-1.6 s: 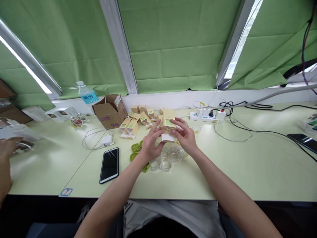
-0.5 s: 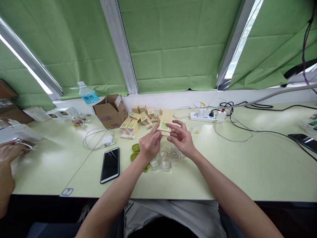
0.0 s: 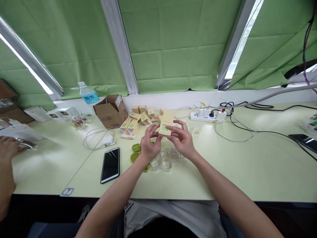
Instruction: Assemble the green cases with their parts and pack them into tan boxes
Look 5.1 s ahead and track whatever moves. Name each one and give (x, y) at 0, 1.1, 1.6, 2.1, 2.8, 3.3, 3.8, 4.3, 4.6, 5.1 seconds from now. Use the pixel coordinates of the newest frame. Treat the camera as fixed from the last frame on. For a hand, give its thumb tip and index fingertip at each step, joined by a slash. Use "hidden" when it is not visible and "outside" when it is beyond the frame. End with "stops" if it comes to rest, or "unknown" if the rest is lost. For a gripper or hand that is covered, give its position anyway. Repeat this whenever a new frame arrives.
tan box with green label: (166, 124) (168, 124) (163, 121) (156, 124) (150, 127) stops
green case lid: hidden hidden (151, 147) (151, 147) (151, 147) (153, 146) (159, 135) (165, 132) (169, 133) (170, 133)
right hand: (168, 136)/(166, 127) (167, 137)/(167, 130) (167, 136)/(164, 131) (176, 133)/(173, 132) (187, 140)/(185, 139) (185, 141)/(183, 140) (169, 135)/(167, 136) (168, 136)/(166, 134) (171, 134)/(165, 134) (172, 134)/(165, 133)

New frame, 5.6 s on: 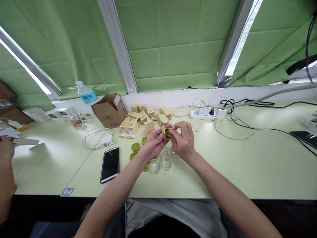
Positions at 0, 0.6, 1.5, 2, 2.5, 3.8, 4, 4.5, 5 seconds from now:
green case lid: (166, 133) (166, 133) (164, 132) (164, 132) (150, 125) (158, 128) (159, 129) (163, 131) (167, 132)
pale pink rounded insert: hidden hidden hidden hidden (178, 133) (173, 124) (173, 125) (170, 130) (170, 131)
left hand: (165, 134)/(170, 126) (166, 135)/(168, 127) (164, 130)/(163, 130) (164, 130)/(162, 126) (150, 124)/(152, 125) (160, 130)/(162, 124) (161, 130)/(163, 125) (165, 133)/(165, 125) (167, 134)/(167, 127)
right hand: (171, 132)/(166, 132) (169, 133)/(166, 134) (167, 135)/(166, 126) (168, 135)/(166, 126) (182, 131)/(179, 130) (173, 128)/(171, 119) (173, 128)/(172, 121) (168, 131)/(168, 126) (167, 132)/(169, 129)

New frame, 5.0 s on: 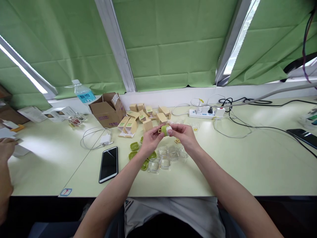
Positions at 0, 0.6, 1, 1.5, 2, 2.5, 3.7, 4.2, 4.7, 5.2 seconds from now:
green case lid: (165, 130) (165, 129) (164, 129) (164, 129) (164, 129) (162, 126) (152, 125) (157, 125) (161, 127) (163, 128)
small yellow loop: (160, 131) (160, 131) (159, 131) (160, 131) (159, 131) (157, 128) (149, 126) (152, 127) (156, 127) (158, 128)
pale pink rounded insert: (169, 130) (169, 129) (168, 129) (168, 128) (167, 128) (166, 127) (156, 123) (162, 126) (165, 127) hidden
clear plastic case body: (183, 153) (183, 153) (183, 153) (183, 153) (183, 153) (183, 153) (171, 122) (167, 130) stops
left hand: (166, 133)/(166, 126) (166, 133)/(165, 125) (165, 133)/(165, 124) (167, 134)/(166, 125) (166, 133)/(165, 124) (163, 131)/(161, 122) (153, 126)/(154, 122) (159, 129)/(156, 119) (161, 131)/(157, 122) (163, 132)/(159, 123)
right hand: (166, 131)/(167, 128) (166, 129)/(167, 127) (165, 130)/(167, 126) (165, 130)/(167, 126) (164, 129)/(166, 125) (170, 125)/(167, 122) (167, 129)/(167, 118) (164, 134)/(168, 125) stops

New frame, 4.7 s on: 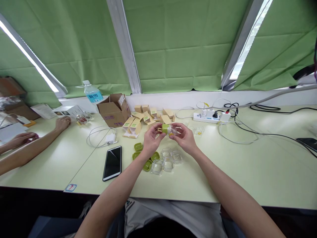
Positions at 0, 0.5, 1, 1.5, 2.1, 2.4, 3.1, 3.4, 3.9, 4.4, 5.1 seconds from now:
tan box with green label: (152, 126) (152, 126) (152, 126) (154, 130) (156, 134) (159, 133) (164, 140) (165, 141) (166, 142) (167, 141) (169, 140)
green case lid: (165, 129) (167, 130) (168, 130) (169, 131) (179, 125) (181, 124) (168, 127) (170, 129) (168, 134) (169, 139) hidden
small yellow loop: (160, 129) (162, 130) (163, 129) (166, 129) (178, 121) (182, 120) hidden hidden hidden hidden hidden
clear plastic case body: (172, 131) (172, 132) (172, 133) (170, 135) (177, 129) (179, 129) (168, 132) (169, 133) hidden hidden hidden
left hand: (166, 133)/(162, 124) (167, 134)/(164, 125) (166, 133)/(165, 129) (161, 129)/(159, 120) (154, 134)/(152, 133) (163, 138)/(160, 138) (165, 138)/(167, 139) (165, 138)/(166, 139) (166, 140)/(167, 132) (166, 141)/(166, 131) (166, 138)/(168, 138)
right hand: (168, 136)/(172, 126) (169, 136)/(170, 125) (168, 137)/(171, 127) (169, 137)/(170, 126) (176, 129)/(178, 121) (177, 128)/(180, 121) (163, 132)/(166, 122) (167, 134)/(169, 126) (169, 138)/(170, 130) (175, 135)/(172, 134) (174, 130)/(174, 129)

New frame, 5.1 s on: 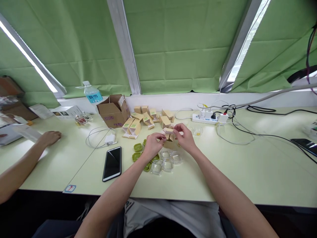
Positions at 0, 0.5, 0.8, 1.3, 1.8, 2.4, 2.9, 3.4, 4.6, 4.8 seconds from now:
tan box with green label: (169, 141) (169, 142) (169, 142) (169, 142) (168, 135) (158, 102) (157, 106) (155, 108) (150, 109) (150, 109)
left hand: (165, 139)/(167, 139) (164, 139)/(165, 135) (164, 139)/(167, 137) (165, 141)/(168, 138) (167, 140)/(170, 131) (159, 104)/(158, 99) (157, 109)/(156, 102) (155, 109)/(153, 105) (165, 124)/(172, 120) (166, 125)/(172, 121)
right hand: (173, 131)/(174, 130) (173, 138)/(171, 137) (173, 140)/(171, 139) (173, 142)/(171, 142) (172, 140)/(172, 136) (180, 142)/(177, 138) (178, 145)/(174, 139) (179, 144)/(175, 137) (183, 140)/(181, 140) (182, 139)/(181, 139)

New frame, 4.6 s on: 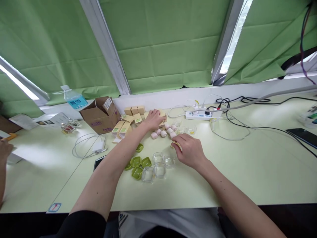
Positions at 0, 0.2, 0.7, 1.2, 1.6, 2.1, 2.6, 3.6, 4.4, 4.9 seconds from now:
tan box with green label: (159, 123) (160, 122) (156, 112) (156, 136) (155, 140) (156, 137) (153, 136) (157, 137) (150, 132) (147, 138)
left hand: (158, 125)/(165, 120) (158, 126)/(164, 121) (157, 117)/(156, 109) (152, 127)/(144, 119) (151, 133)/(146, 127) (153, 134)/(142, 129) (149, 135)/(140, 127) (157, 141)/(156, 127) (152, 141)/(150, 131) (150, 147)/(146, 136)
right hand: (174, 142)/(173, 142) (174, 141)/(173, 141) (177, 133)/(175, 126) (158, 136)/(162, 121) (159, 140)/(159, 123) (159, 141)/(161, 123) (162, 140)/(157, 127) (162, 141)/(157, 129) (170, 137)/(155, 130) (182, 136)/(179, 137)

